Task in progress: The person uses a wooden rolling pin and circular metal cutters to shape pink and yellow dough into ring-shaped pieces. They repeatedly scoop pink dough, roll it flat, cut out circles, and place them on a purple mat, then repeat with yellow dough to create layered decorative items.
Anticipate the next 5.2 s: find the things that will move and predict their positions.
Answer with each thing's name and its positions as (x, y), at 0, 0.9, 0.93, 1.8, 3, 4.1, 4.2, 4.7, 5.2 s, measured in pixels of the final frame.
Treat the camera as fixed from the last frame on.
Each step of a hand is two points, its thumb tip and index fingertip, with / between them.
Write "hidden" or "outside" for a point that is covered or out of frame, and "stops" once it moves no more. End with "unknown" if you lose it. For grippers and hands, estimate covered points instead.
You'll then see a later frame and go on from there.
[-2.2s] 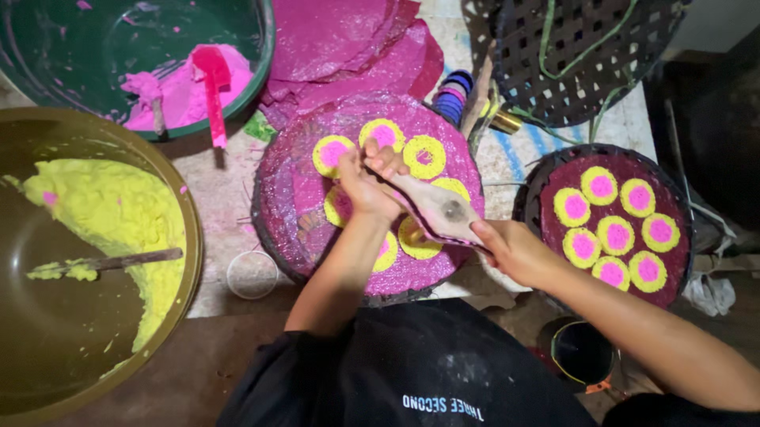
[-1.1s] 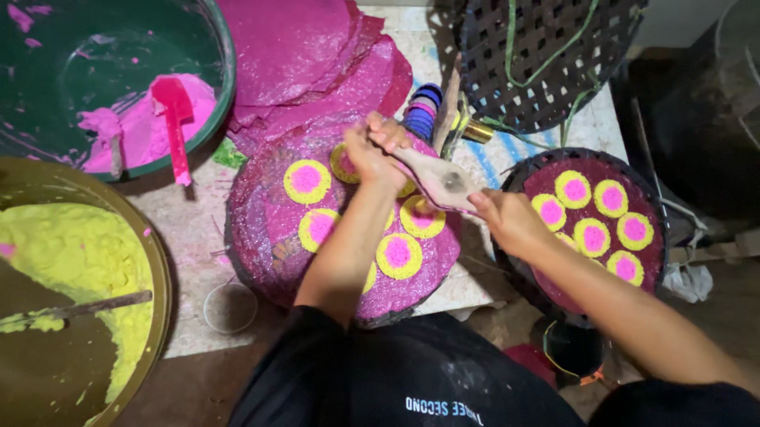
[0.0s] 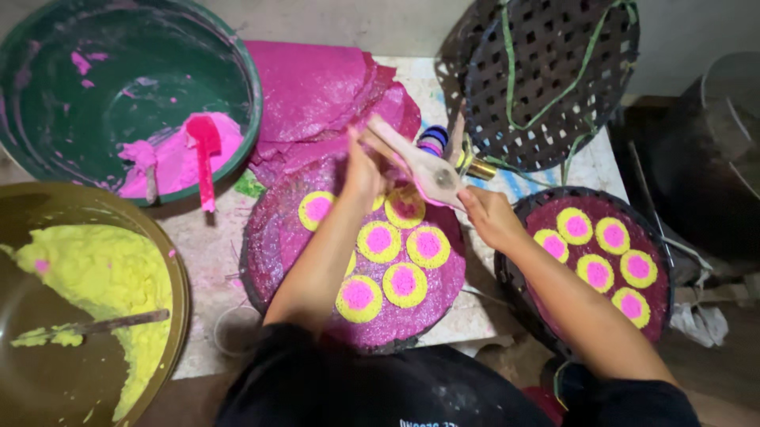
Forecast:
wooden dough press with brass nozzle, pink-stained: (427, 173) (336, 110) (334, 110) (338, 104) stops
black woven tray with green string: (546, 81) (546, 81) (546, 81) (546, 81) (546, 81) (548, 76) (542, 70) (563, 88) (632, 34)
small magenta plastic cup: hidden hidden hidden hidden (646, 287) (473, 196) stops
left hand: (350, 132)/(393, 139) (281, 306)/(288, 289) (275, 308)/(282, 292) (389, 257)/(394, 226) (570, 227)/(562, 189) (269, 317)/(251, 303) (262, 323)/(243, 309) (251, 331)/(233, 319) (503, 156)/(464, 108)
right hand: (462, 190)/(467, 212) (372, 120)/(370, 107) (376, 119)/(374, 106) (469, 128)/(453, 128) (685, 299)/(677, 291) (531, 131)/(550, 124) (563, 128)/(567, 138) (639, 120)/(642, 113) outside

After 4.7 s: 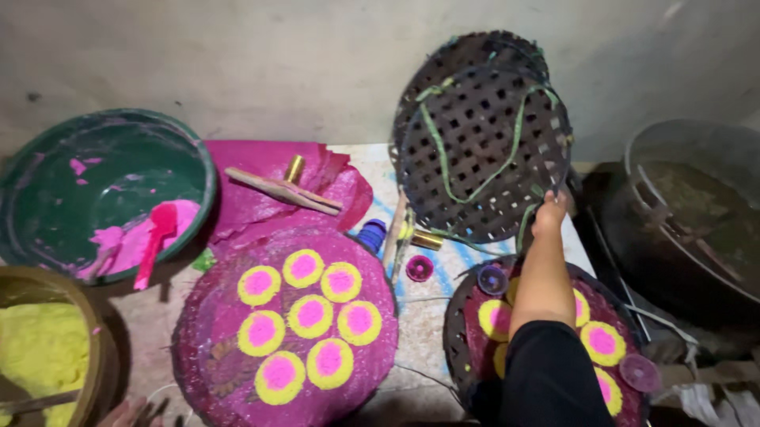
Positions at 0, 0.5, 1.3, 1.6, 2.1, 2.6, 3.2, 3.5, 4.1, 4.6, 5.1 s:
black woven tray with green string: (484, 154) (508, 108) (562, 316) (562, 316) (542, 327) (552, 319) (553, 338) stops
round pink mat with yellow and pink dough rounds: (299, 320) (299, 320) (299, 320) (299, 320) (299, 320) (299, 320) (305, 318) (307, 321) (307, 321) (529, 317) (544, 331)
left hand: (163, 400)/(145, 387) (372, 220)/(339, 181) (476, 289)/(484, 287) (484, 288)/(490, 286) (460, 294)/(468, 294) (413, 301)/(422, 277) (226, 350)/(208, 337) (225, 344)/(215, 340) (220, 335)/(215, 333) (453, 266)/(451, 260) (428, 268)/(424, 257)
right hand: (551, 178)/(557, 172) (665, 146)/(669, 133) (599, 346)/(611, 347) (700, 417)/(701, 397) (638, 407)/(650, 399) (644, 382)/(667, 377) (376, 286)/(380, 275) (373, 278)/(376, 268) (368, 266)/(369, 265) (653, 321)/(653, 318) (571, 294)/(574, 280)

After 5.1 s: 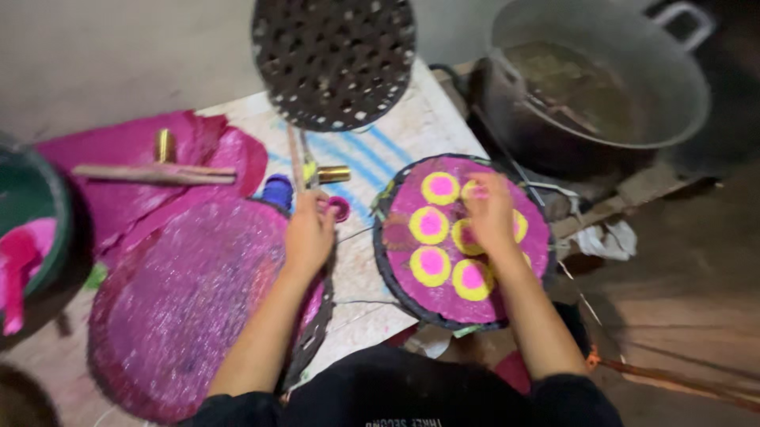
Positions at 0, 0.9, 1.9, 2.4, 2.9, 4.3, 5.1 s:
wooden dough press with brass nozzle, pink-stained: (158, 172) (158, 172) (158, 172) (158, 172) (158, 172) (96, 126) outside
small magenta plastic cup: (337, 210) (432, 178) (417, 175) stops
small violet plastic cup: hidden (300, 174) (465, 266) (467, 301) (439, 318) hidden hidden
small translucent purple plastic cup: hidden hidden (540, 237) (561, 208) (529, 229) hidden hidden
left hand: (332, 211)/(326, 202) (304, 175)/(294, 153) (468, 252)/(466, 261) (465, 295)/(457, 284) (203, 316)/(192, 299) outside outside
right hand: (473, 195)/(473, 181) (419, 192)/(433, 158) (546, 233)/(543, 228) (576, 204)/(579, 198) (329, 218)/(322, 205) (139, 163)/(155, 148) outside

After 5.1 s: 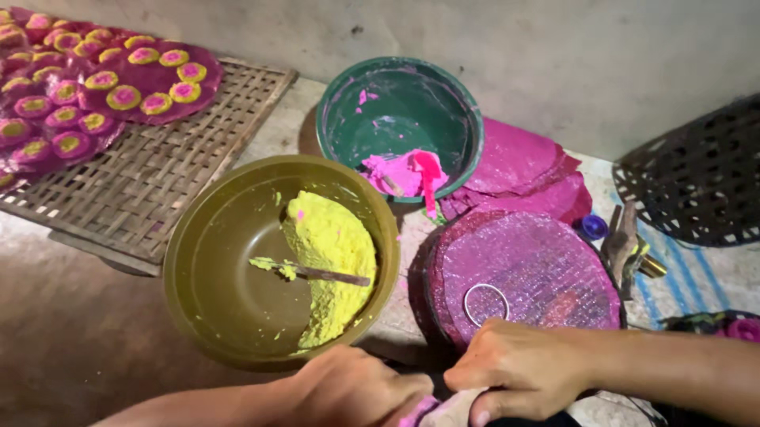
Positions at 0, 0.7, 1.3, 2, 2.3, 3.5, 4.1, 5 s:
wooden dough press with brass nozzle, pink-stained: (449, 410) (334, 262) (328, 267) (379, 274) (424, 286) (399, 233) (414, 249) (427, 275)
wooden spatula with pink dough: (391, 184) (391, 184) (434, 129) (488, 267) (451, 290) (446, 274) (479, 266) (445, 278)
left hand: (409, 408)/(403, 401) (355, 285)/(366, 273) (349, 285)/(349, 269) (404, 291)/(404, 272) (454, 296)/(454, 268) (418, 226)/(394, 188) (413, 227)/(408, 196) (434, 273)/(440, 243)
right hand: outside/(492, 390) (402, 139)/(405, 112) (459, 142)/(466, 148) (543, 278)/(517, 265) (488, 302)/(476, 282) (487, 304)/(477, 277) (515, 275)/(502, 269) (475, 295)/(469, 282)

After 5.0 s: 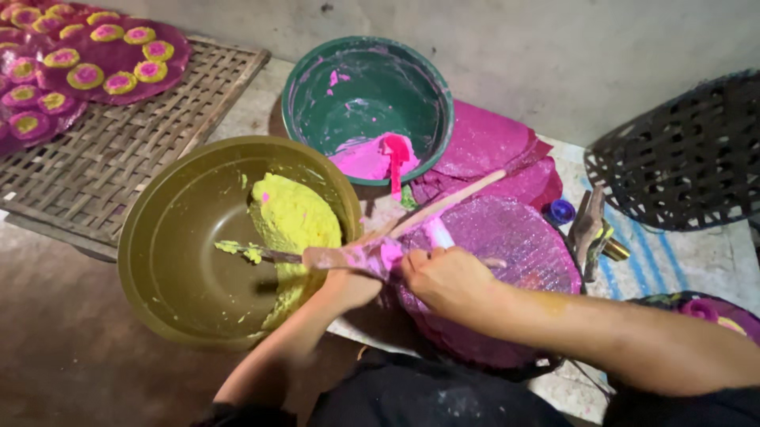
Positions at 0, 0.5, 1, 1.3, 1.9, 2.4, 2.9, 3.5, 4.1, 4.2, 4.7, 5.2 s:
wooden dough press with brass nozzle, pink-stained: (382, 254) (345, 205) (292, 169) (286, 202) (465, 318) (523, 299) (512, 287) (488, 274) (477, 278) (478, 272) (463, 275) (482, 272)
wooden spatula with pink dough: (397, 256) (380, 232) (382, 208) (378, 151) (392, 167) stops
left hand: (388, 252)/(397, 222) (360, 211)/(349, 181) (315, 177)/(287, 142) (318, 228)/(316, 211) (465, 348)/(465, 325) (521, 336)/(534, 303) (420, 243)/(442, 220) (405, 238)/(416, 222) (402, 231)/(410, 228) (405, 223)/(412, 221) (387, 219)/(399, 222) (413, 214)/(450, 224)
right hand: (423, 274)/(418, 261) (411, 259)/(398, 230) (419, 233)/(408, 215) (392, 146)/(393, 113) (562, 366)/(552, 324) (580, 327)/(535, 291) (564, 306)/(538, 347) (529, 285)/(526, 336) (515, 291)/(526, 335) (516, 287)/(526, 323) (495, 294)/(506, 332) (517, 290)/(506, 302)

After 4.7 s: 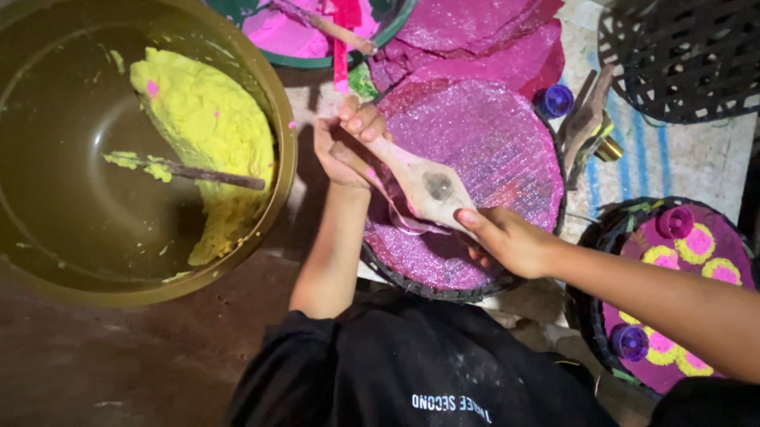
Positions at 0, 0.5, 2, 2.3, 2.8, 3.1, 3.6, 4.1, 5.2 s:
wooden dough press with brass nozzle, pink-stained: (427, 190) (451, 179) (579, 233) (583, 235) (585, 233) (579, 241) (572, 234) (586, 241) (581, 249)
white plastic ring: (410, 213) (410, 213) (408, 212) (407, 209) (413, 155) (418, 135) (393, 168) (398, 204) (414, 216)
left hand: (328, 118)/(344, 122) (364, 105)/(413, 116) (414, 195)/(413, 191) (398, 224)/(402, 174) (408, 184)/(387, 119) (355, 171)/(342, 134) (388, 193)/(388, 185) (369, 189)/(372, 182) (411, 250)/(405, 177)
right hand: (465, 211)/(473, 247) (490, 201)/(475, 211) (588, 296)/(534, 265) (591, 302)/(538, 267) (593, 303)/(537, 266) (585, 310)/(538, 277) (584, 300)/(530, 263) (595, 309)/(547, 266) (587, 312)/(535, 277)

